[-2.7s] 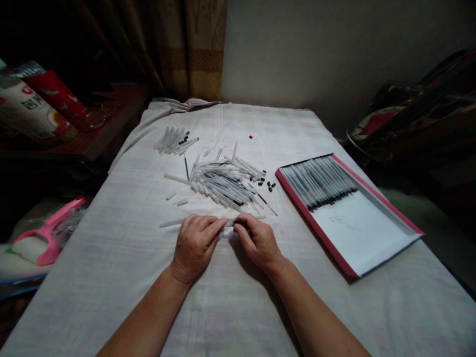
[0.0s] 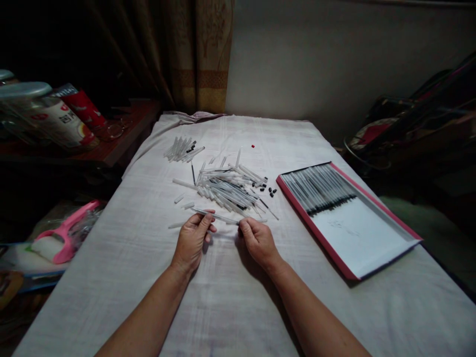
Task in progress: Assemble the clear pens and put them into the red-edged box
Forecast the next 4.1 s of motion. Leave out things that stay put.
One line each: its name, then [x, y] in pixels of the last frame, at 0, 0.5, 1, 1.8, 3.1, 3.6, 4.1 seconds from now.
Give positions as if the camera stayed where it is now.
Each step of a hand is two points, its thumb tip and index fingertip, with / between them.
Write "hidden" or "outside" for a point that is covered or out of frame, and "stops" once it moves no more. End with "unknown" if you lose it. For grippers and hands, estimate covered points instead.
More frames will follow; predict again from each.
clear pen with black tip: [216, 216] [204, 208] [221, 221] [221, 220] [205, 210] [201, 206] hidden
left hand: [215, 214]/[213, 213] [205, 210]/[208, 213] [223, 225]/[224, 220] [221, 224]/[223, 219] [207, 213]/[210, 211] [201, 211]/[206, 208] unknown
right hand: [241, 221]/[240, 237] [262, 213]/[259, 223] [277, 207]/[275, 202] [271, 214]/[270, 213] [247, 211]/[244, 209] [243, 208]/[238, 206] [214, 207]/[218, 206]

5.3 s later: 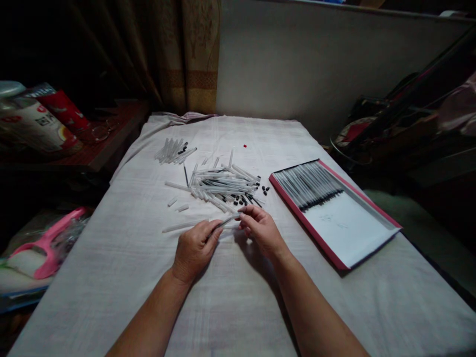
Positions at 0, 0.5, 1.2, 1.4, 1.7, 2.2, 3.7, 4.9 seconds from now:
clear pen with black tip: [222, 223] [224, 229] [225, 222] [241, 206] [308, 172] [295, 180] hidden hidden
clear pen barrel: hidden hidden hidden hidden hidden hidden [222, 222] [212, 215]
small clear pen cap: [237, 215] [234, 225] [234, 216] [262, 193] hidden hidden hidden hidden
left hand: [220, 230]/[223, 223] [223, 234]/[226, 229] [222, 229]/[225, 223] [218, 226]/[221, 219] [217, 225]/[221, 219] [214, 222]/[219, 218] [218, 227]/[219, 215] [209, 220]/[212, 212]
right hand: [237, 215]/[238, 213] [234, 227]/[233, 227] [229, 221]/[230, 219] [256, 194]/[252, 196] [304, 164]/[302, 166] [290, 174]/[291, 175] [237, 218]/[236, 217] [275, 194]/[270, 196]

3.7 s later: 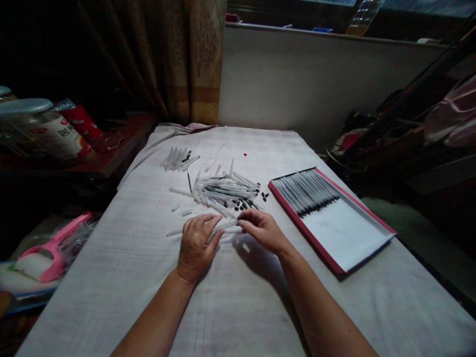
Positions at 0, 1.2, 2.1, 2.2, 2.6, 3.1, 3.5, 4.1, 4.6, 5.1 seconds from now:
clear pen barrel: [225, 225] [215, 219] [223, 222] [222, 221] [215, 216] [213, 215] [213, 215] [224, 223] stops
thin ink refill: hidden [251, 208] [235, 216] [227, 217] hidden hidden hidden hidden hidden hidden
small black pen tip: hidden hidden hidden hidden hidden hidden [234, 206] [246, 216] [239, 221] [238, 223]
left hand: [220, 230]/[222, 218] [212, 224]/[215, 217] [219, 229]/[221, 222] [218, 229]/[220, 221] [212, 224]/[214, 217] [209, 223]/[211, 216] [209, 222]/[211, 216] [219, 231]/[222, 224] stops
right hand: [238, 221]/[237, 221] [273, 199]/[269, 202] [240, 217]/[233, 214] [233, 222]/[225, 214] [241, 211]/[235, 200] [237, 209]/[234, 207] [236, 209]/[232, 209] [246, 219]/[244, 213] [240, 223]/[237, 219] [240, 225]/[235, 222]

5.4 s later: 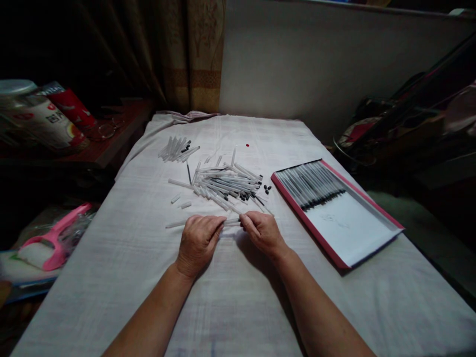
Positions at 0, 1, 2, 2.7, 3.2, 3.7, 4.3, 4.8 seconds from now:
clear pen barrel: [228, 221] [227, 220] [229, 221] [211, 216] [151, 200] [190, 203] [229, 221] [228, 224]
small clear pen cap: [186, 204] [186, 204] [186, 204] [186, 204] [186, 204] [208, 200] [242, 215] [237, 221]
left hand: [222, 226]/[226, 219] [222, 226]/[225, 219] [221, 227]/[228, 221] [210, 211]/[209, 213] [153, 198]/[163, 201] [190, 209]/[193, 202] [224, 230]/[228, 221] [225, 233]/[228, 227]
right hand: [241, 216]/[243, 230] [242, 221]/[239, 220] [240, 213]/[246, 233] [237, 217]/[235, 236] [204, 207]/[201, 203] [207, 203]/[209, 199] [241, 216]/[239, 215] [234, 220]/[235, 224]

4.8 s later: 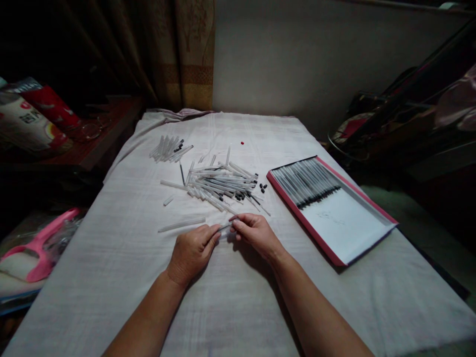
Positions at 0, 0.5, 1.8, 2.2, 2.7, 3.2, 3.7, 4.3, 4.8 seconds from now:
clear pen barrel: [222, 226] [225, 220] [304, 187] hidden hidden hidden hidden hidden hidden
clear pen barrel: hidden hidden hidden hidden hidden hidden [201, 227] [213, 218] [210, 217]
left hand: [220, 235]/[223, 229] [221, 231]/[224, 224] [210, 222]/[209, 235] [208, 221]/[208, 233] [209, 222]/[209, 234] [210, 222]/[209, 235] [209, 222]/[211, 220] [210, 225]/[212, 218] [208, 223]/[210, 216]
right hand: [229, 222]/[230, 226] [228, 220]/[227, 220] [299, 181]/[300, 180] [287, 175]/[285, 176] [252, 200]/[251, 200] [242, 191]/[243, 187] [244, 190]/[243, 189] [241, 209]/[234, 205] [240, 197]/[239, 195]

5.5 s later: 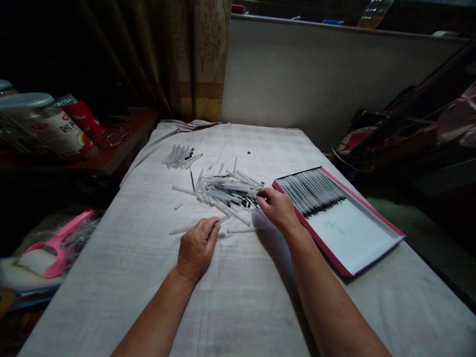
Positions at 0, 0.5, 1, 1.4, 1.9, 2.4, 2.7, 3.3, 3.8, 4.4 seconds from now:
clear pen barrel: [219, 221] [220, 220] [221, 220] [225, 221] [211, 220] [218, 218] [220, 219] [230, 225] [231, 227] [233, 228]
thin ink refill: [245, 195] [257, 210] [256, 210] [240, 216] hidden hidden hidden hidden hidden hidden
small black pen tip: hidden hidden hidden hidden hidden [250, 201] [252, 206] [241, 225] stops
left hand: [217, 227]/[219, 220] [215, 225]/[218, 217] [216, 226]/[218, 218] [219, 228]/[223, 220] [210, 226]/[214, 215] [211, 225]/[218, 213] [212, 227]/[221, 214] [222, 232]/[230, 221] [222, 234]/[232, 224] [223, 235]/[232, 226]
right hand: [258, 197]/[255, 197] [281, 201]/[279, 204] [279, 202]/[277, 204] [246, 216]/[241, 215] [256, 204]/[250, 202] [249, 205]/[249, 205] [250, 208]/[251, 208] [242, 224]/[242, 222] [241, 228]/[237, 226] [243, 228]/[240, 232]

